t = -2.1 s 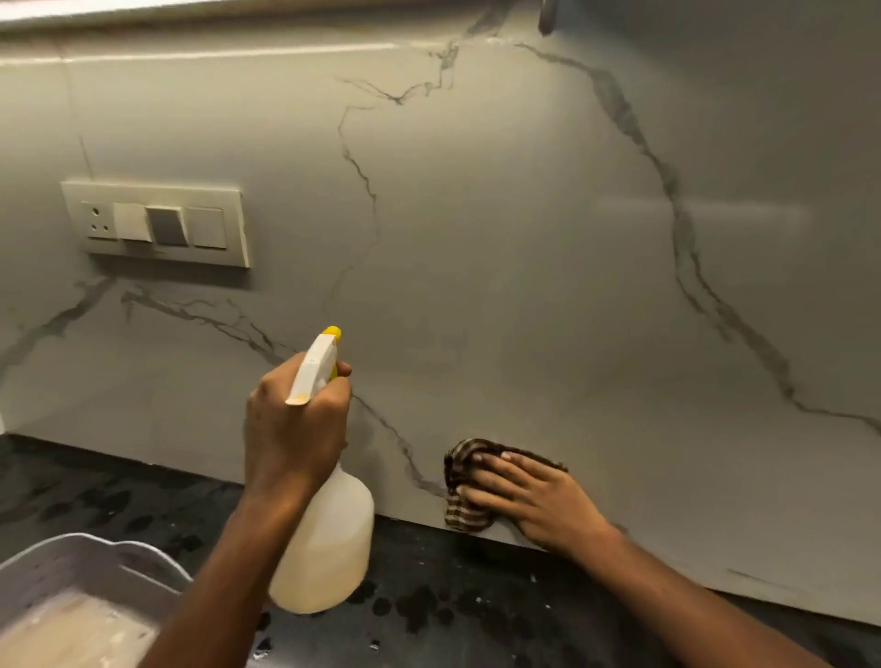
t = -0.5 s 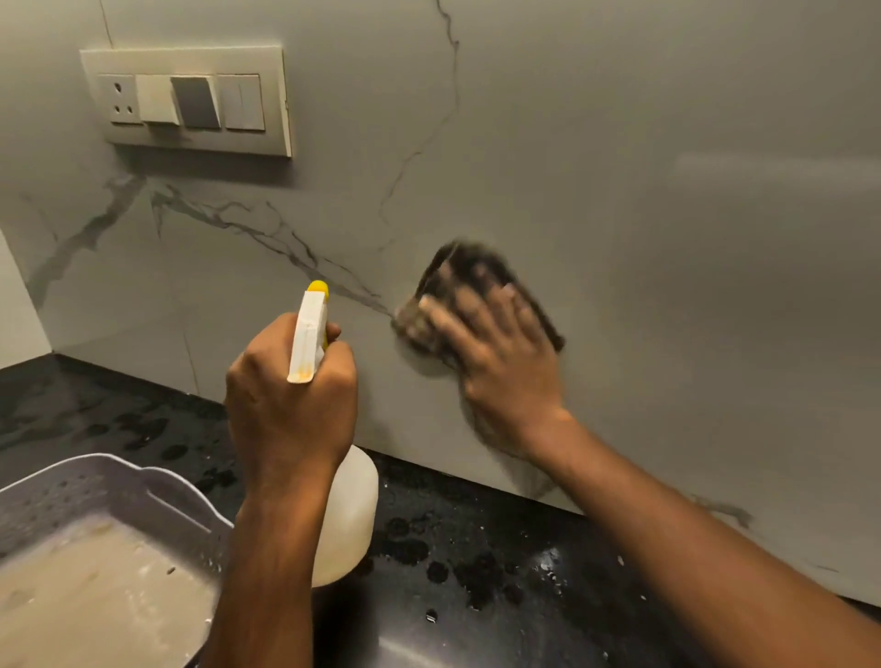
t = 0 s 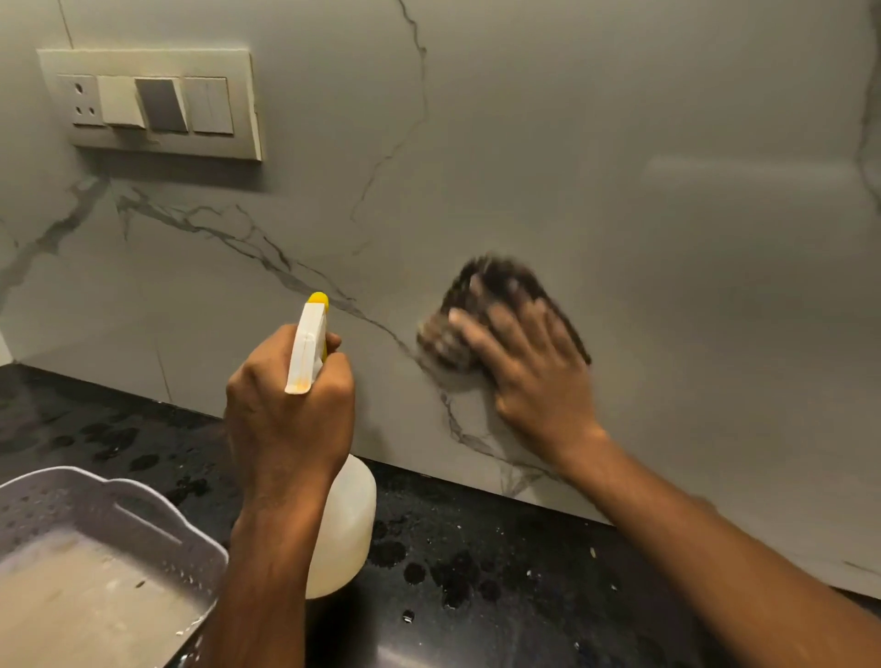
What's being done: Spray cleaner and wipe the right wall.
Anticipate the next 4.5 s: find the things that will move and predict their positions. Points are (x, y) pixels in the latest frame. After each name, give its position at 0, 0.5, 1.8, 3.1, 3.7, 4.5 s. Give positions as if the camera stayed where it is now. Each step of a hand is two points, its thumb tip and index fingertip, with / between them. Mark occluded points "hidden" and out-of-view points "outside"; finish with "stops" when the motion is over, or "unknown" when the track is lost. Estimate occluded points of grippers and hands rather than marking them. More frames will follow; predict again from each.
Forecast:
white spray bottle with yellow nozzle: (344, 490) (456, 507) (698, 362) outside outside outside
dark checkered cloth: (496, 314) (692, 337) (700, 202) outside outside outside
left hand: (331, 347)/(345, 347) (457, 349)/(470, 351) (739, 118)/(729, 154) outside outside outside
right hand: (502, 352)/(462, 307) (681, 380)/(651, 325) (728, 238)/(672, 206) outside outside outside

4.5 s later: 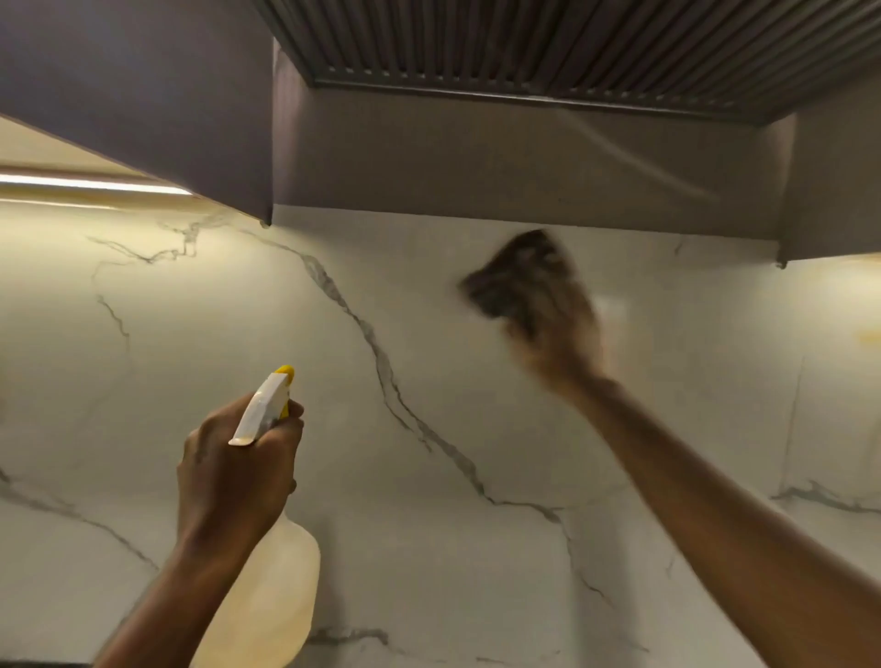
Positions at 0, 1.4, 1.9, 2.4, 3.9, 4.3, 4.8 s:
white spray bottle with yellow nozzle: (284, 548) (289, 647) outside outside outside outside outside
dark checkered cloth: (519, 278) (459, 538) (714, 649) outside outside outside outside
left hand: (294, 422)/(316, 416) (310, 499)/(320, 502) (515, 527)/(515, 541) (702, 522)/(700, 549) (703, 667)/outside outside (560, 654)/outside
right hand: (513, 314)/(504, 273) (481, 567)/(437, 548) (702, 652)/(715, 610) outside outside outside outside/(835, 661)

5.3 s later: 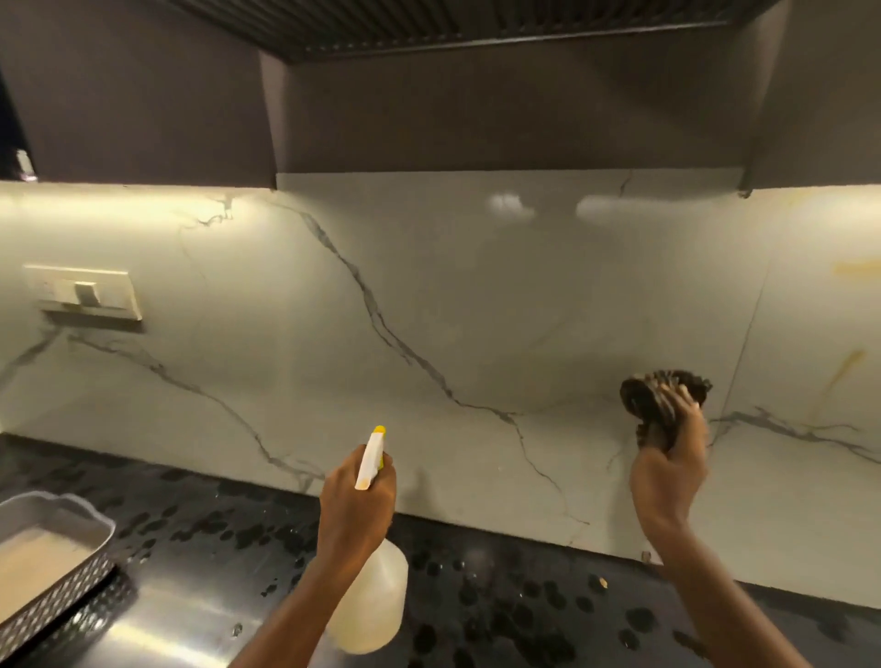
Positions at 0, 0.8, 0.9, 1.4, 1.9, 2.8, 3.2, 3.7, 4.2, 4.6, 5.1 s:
white spray bottle with yellow nozzle: (377, 565) (343, 469) (344, 471) (358, 470) (343, 471) (401, 502) (415, 512) (402, 529) (325, 535) (297, 529) (248, 516)
dark checkered cloth: (662, 401) (602, 290) (715, 311) (575, 292) (434, 331) (600, 391) (653, 351) (560, 474) (475, 506) (424, 390) (363, 363)
left hand: (384, 464)/(384, 484) (357, 395)/(362, 399) (358, 399)/(363, 403) (367, 399)/(376, 404) (346, 398)/(356, 405) (412, 425)/(416, 431) (413, 431)/(423, 437) (401, 442)/(410, 452) (328, 449)/(337, 460) (297, 449)/(307, 457) (254, 444)/(266, 450)
right hand: (642, 439)/(661, 388) (572, 312)/(603, 273) (677, 306)/(733, 289) (568, 318)/(561, 285) (434, 352)/(409, 334) (581, 412)/(584, 380) (641, 379)/(636, 345) (573, 485)/(535, 472) (496, 523)/(455, 502) (423, 418)/(402, 384) (361, 386)/(338, 361)

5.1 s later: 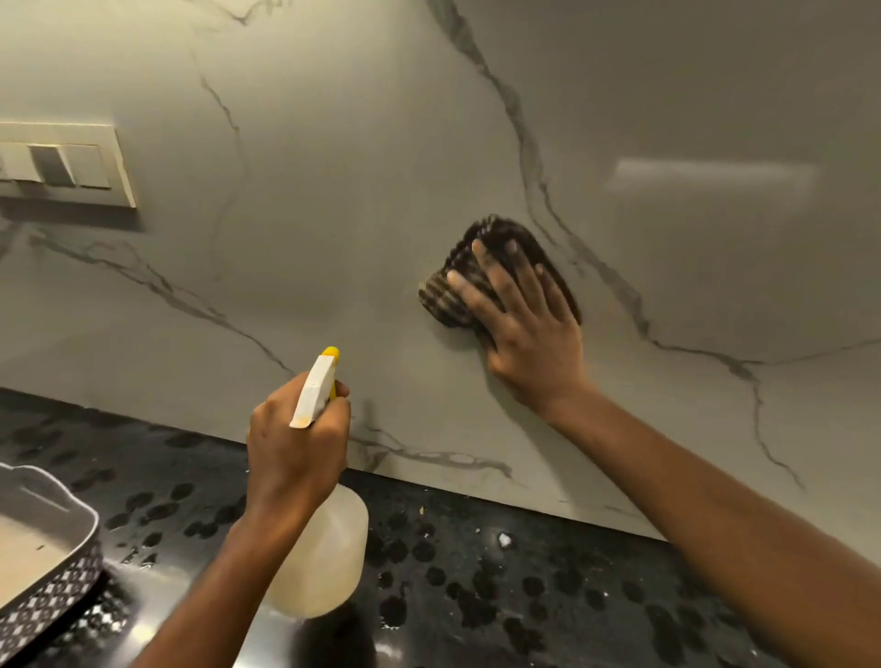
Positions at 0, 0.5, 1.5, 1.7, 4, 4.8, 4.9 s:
white spray bottle with yellow nozzle: (330, 516) (288, 501) (502, 540) (630, 548) outside hidden hidden
dark checkered cloth: (496, 275) (511, 479) (812, 500) outside outside hidden hidden
left hand: (336, 393)/(352, 404) (293, 389)/(304, 402) (503, 391)/(493, 410) (629, 375)/(614, 400) outside unknown
right hand: (486, 313)/(458, 269) (534, 503)/(480, 469) (854, 511)/(786, 499) outside outside unknown

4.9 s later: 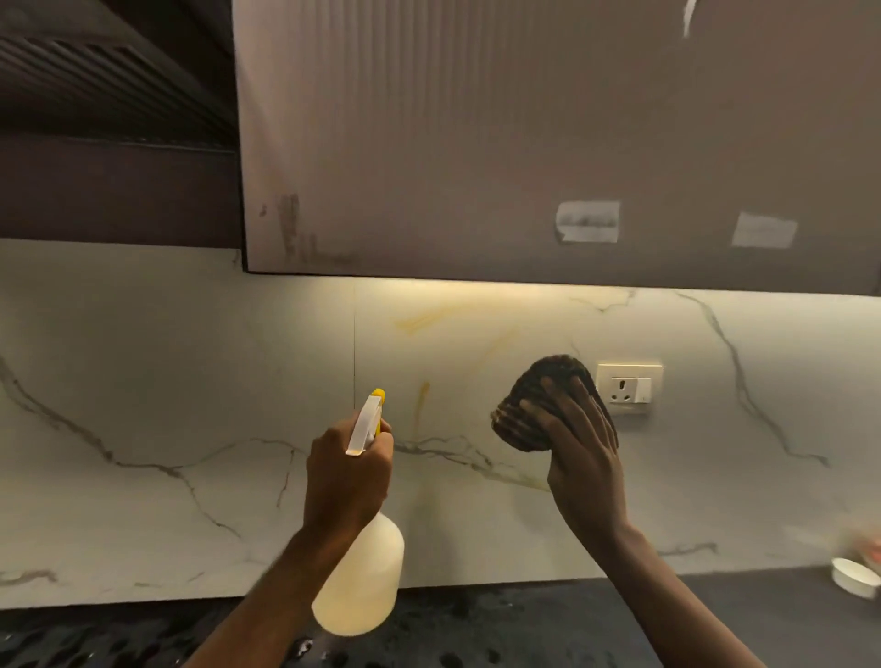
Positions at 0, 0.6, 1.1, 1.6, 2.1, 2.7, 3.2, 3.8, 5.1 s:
white spray bottle with yellow nozzle: (369, 543) (381, 483) (451, 467) (483, 471) (530, 484) (488, 554) (476, 625) (433, 590) (278, 499)
dark checkered cloth: (551, 402) (605, 379) (630, 360) (646, 366) (673, 382) (644, 406) (636, 430) (620, 427) (369, 325)
left hand: (383, 430)/(393, 447) (401, 373)/(403, 389) (462, 361)/(458, 360) (493, 368)/(480, 356) (535, 383)/(536, 393) (481, 450)/(493, 467) (500, 518)/(497, 533) (434, 477)/(441, 499) (286, 413)/(291, 423)
right hand: (558, 440)/(532, 399) (603, 409)/(591, 373) (631, 390)/(620, 355) (645, 400)/(644, 359) (669, 415)/(667, 376) (643, 437)/(637, 402) (634, 469)/(629, 425) (613, 469)/(617, 418) (350, 352)/(336, 317)

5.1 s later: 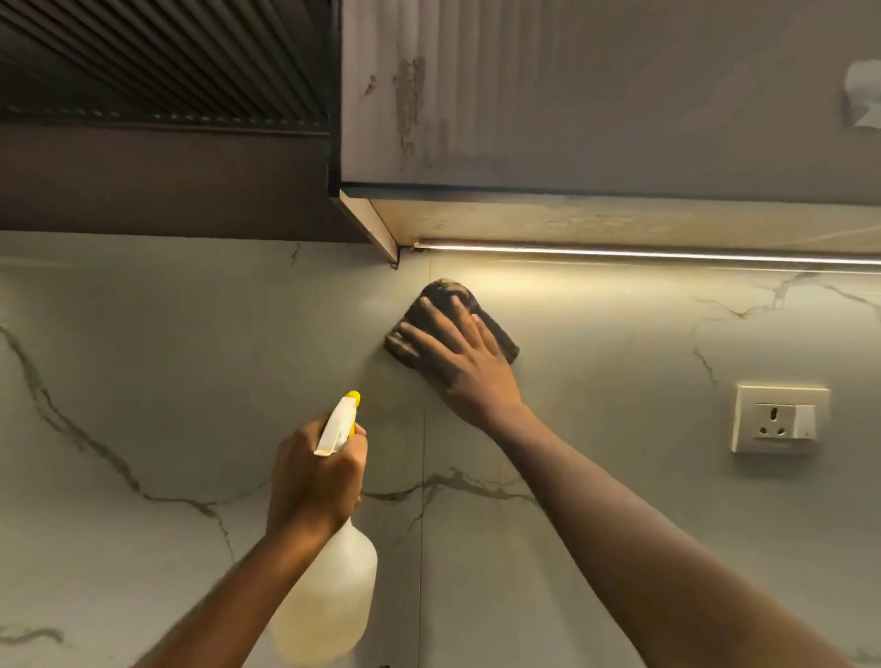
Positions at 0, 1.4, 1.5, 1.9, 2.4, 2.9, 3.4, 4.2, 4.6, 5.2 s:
white spray bottle with yellow nozzle: (337, 554) (363, 581) (372, 582) (382, 593) (361, 632) (410, 652) (465, 655) outside outside outside
dark checkered cloth: (446, 331) (517, 354) (470, 399) (697, 403) (516, 374) (545, 506) (593, 635) (667, 595) (678, 608) (557, 565)
left hand: (350, 435)/(356, 449) (373, 465)/(380, 477) (380, 470)/(387, 477) (383, 480)/(390, 481) (365, 513)/(376, 514) (412, 528)/(422, 532) (466, 533)/(467, 539) (509, 552)/(508, 559) (498, 559)/(505, 562) (435, 569)/(444, 571)
right hand: (421, 364)/(407, 321) (492, 375)/(490, 330) (467, 431)/(437, 400) (666, 393)/(695, 376) (499, 400)/(487, 368) (551, 523)/(520, 506) (620, 648)/(574, 638) (680, 606)/(640, 592) (676, 630)/(650, 596) (556, 586)/(533, 559)

